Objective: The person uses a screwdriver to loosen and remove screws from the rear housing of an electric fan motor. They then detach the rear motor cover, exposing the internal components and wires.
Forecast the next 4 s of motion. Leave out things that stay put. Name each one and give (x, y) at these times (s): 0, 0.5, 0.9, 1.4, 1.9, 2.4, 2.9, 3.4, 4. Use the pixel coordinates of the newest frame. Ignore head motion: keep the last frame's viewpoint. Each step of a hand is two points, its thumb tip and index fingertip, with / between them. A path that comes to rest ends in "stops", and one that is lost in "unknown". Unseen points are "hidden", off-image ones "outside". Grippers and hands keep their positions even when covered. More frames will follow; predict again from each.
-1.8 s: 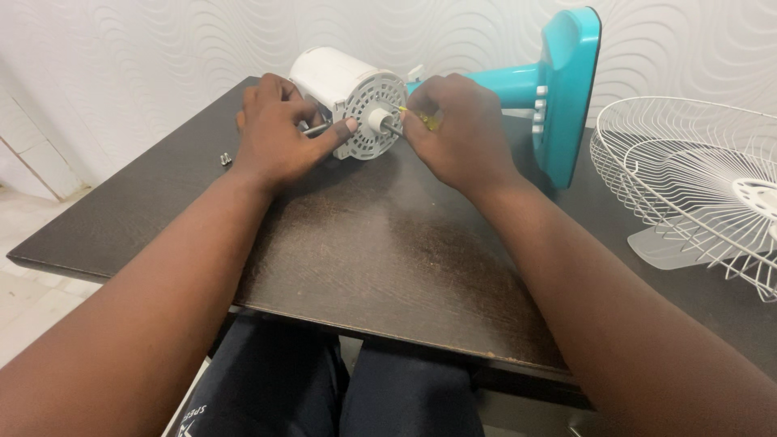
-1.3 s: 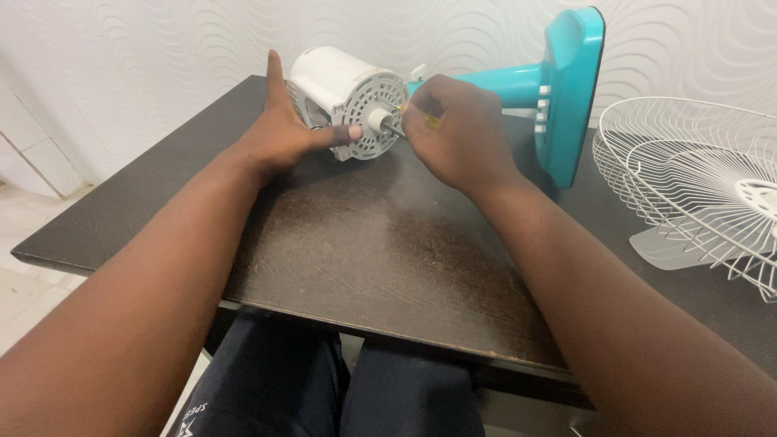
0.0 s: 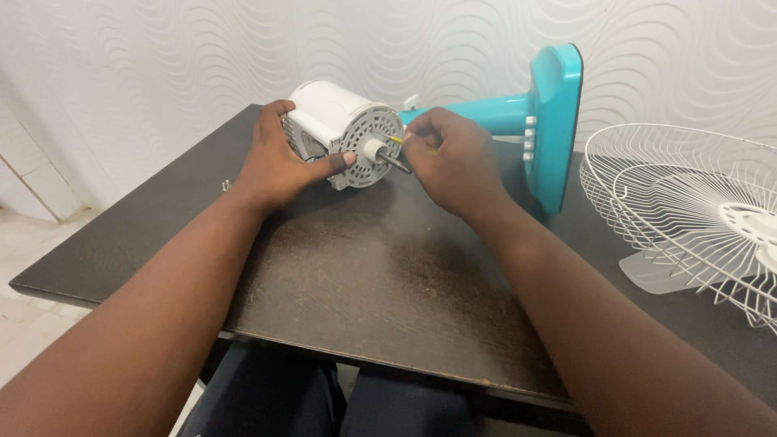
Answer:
yellow-handled screwdriver: (404, 142) (405, 146) (413, 148) (402, 146) (411, 147) (412, 145) (419, 148) (420, 149) (424, 152)
right hand: (408, 137)/(414, 129) (407, 142)/(419, 162) (400, 145)/(416, 148) (403, 138)/(418, 164) (401, 152)/(412, 144) (400, 138)/(403, 130) (398, 140)/(408, 120) (404, 140)/(419, 149) (404, 136)/(413, 138)

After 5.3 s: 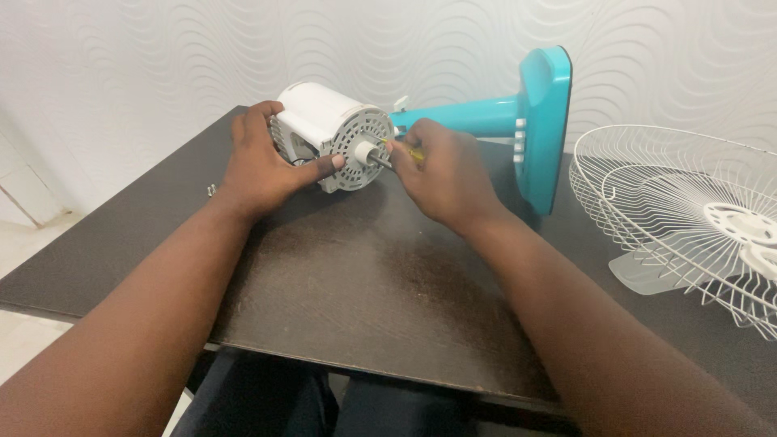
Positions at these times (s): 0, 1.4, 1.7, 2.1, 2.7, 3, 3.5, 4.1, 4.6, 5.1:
yellow-handled screwdriver: (410, 153) (400, 150) (391, 146) (402, 145) (408, 150) (400, 146) (396, 145) (392, 143) (400, 146) (401, 147)
right hand: (387, 146)/(407, 152) (383, 151)/(395, 143) (390, 139)/(393, 128) (384, 145)/(393, 108) (390, 141)/(392, 116) (383, 149)/(382, 110) (391, 141)/(391, 116) (391, 137)/(398, 121) (397, 150)/(392, 109) (385, 149)/(401, 141)

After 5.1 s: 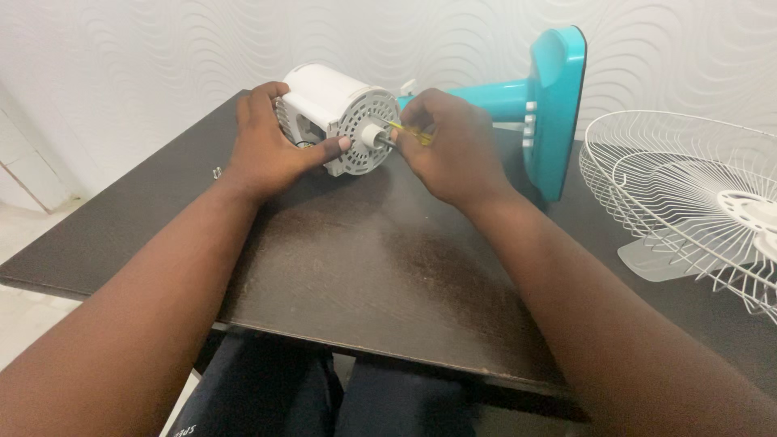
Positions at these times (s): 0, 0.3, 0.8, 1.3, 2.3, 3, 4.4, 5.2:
right hand: (394, 133)/(409, 125) (410, 122)/(418, 126) (405, 131)/(417, 137) (393, 132)/(407, 116) (394, 129)/(413, 126) (394, 131)/(418, 124) (396, 127)/(418, 128) (399, 123)/(415, 130)

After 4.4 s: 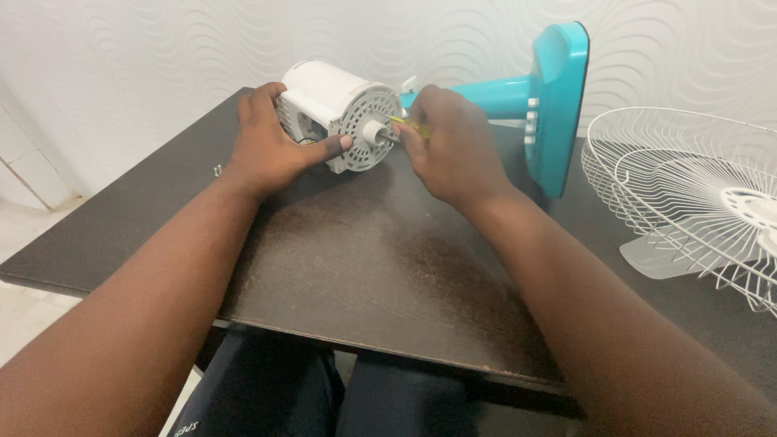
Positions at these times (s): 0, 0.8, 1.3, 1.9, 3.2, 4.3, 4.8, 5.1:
left hand: (347, 146)/(274, 89) (348, 146)/(275, 89) (348, 146)/(276, 88) (349, 143)/(278, 73) (342, 133)/(307, 111) (342, 131)/(311, 105) stops
right hand: (397, 122)/(420, 124) (400, 118)/(416, 125) (399, 127)/(413, 116) (396, 136)/(403, 118) (400, 135)/(401, 101) (395, 132)/(400, 123) (397, 131)/(400, 117) (398, 132)/(400, 115)

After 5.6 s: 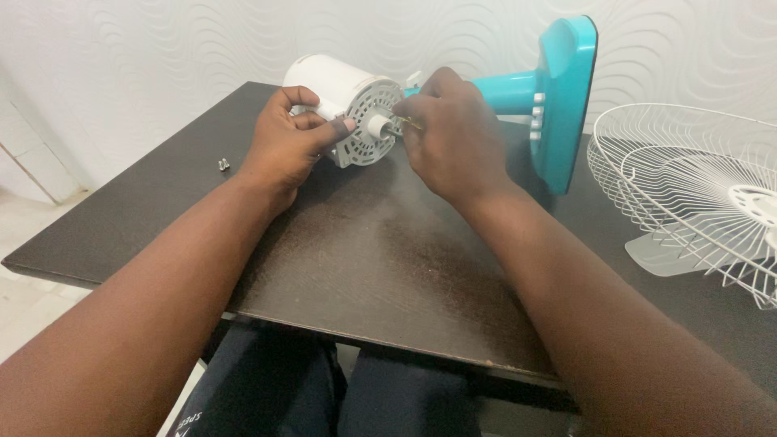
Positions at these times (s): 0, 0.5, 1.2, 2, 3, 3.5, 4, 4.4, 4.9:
yellow-handled screwdriver: (408, 121) (401, 120) (409, 121) (429, 97) (421, 111) (428, 118) (424, 114) (426, 122) (421, 123)
left hand: (348, 124)/(316, 99) (348, 123)/(316, 94) (348, 122)/(315, 93) (347, 123)/(316, 94) (348, 122)/(318, 94) (347, 124)/(316, 95) (346, 123)/(315, 94) (347, 122)/(316, 94) (347, 124)/(302, 83)
right hand: (405, 122)/(399, 108) (401, 119)/(399, 112) (396, 124)/(400, 105) (409, 89)/(416, 81) (399, 101)/(421, 100) (402, 103)/(422, 89) (404, 110)/(415, 71) (403, 106)/(414, 74) (406, 115)/(414, 94)

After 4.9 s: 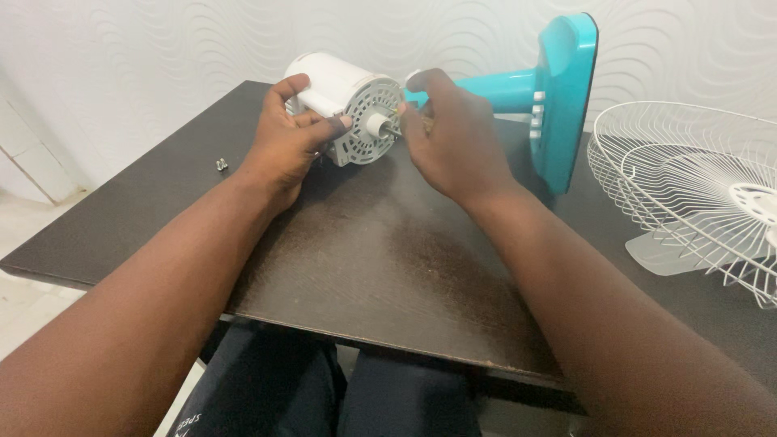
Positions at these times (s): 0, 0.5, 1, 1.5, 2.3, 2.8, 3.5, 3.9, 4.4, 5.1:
left hand: (346, 124)/(301, 83) (318, 108)/(305, 82) (326, 110)/(316, 81) (327, 106)/(322, 90) (326, 100)/(325, 113) (328, 94)/(333, 123) (321, 103)/(324, 121) (333, 99)/(326, 122) (318, 105)/(325, 131) (348, 143)/(328, 148)
right hand: (405, 115)/(413, 94) (404, 123)/(416, 87) (405, 107)/(412, 77) (399, 119)/(407, 76) (402, 124)/(402, 85) (405, 126)/(412, 108) (387, 138)/(404, 124) (375, 136)/(396, 125) (379, 136)/(395, 124) (379, 132)/(394, 119)

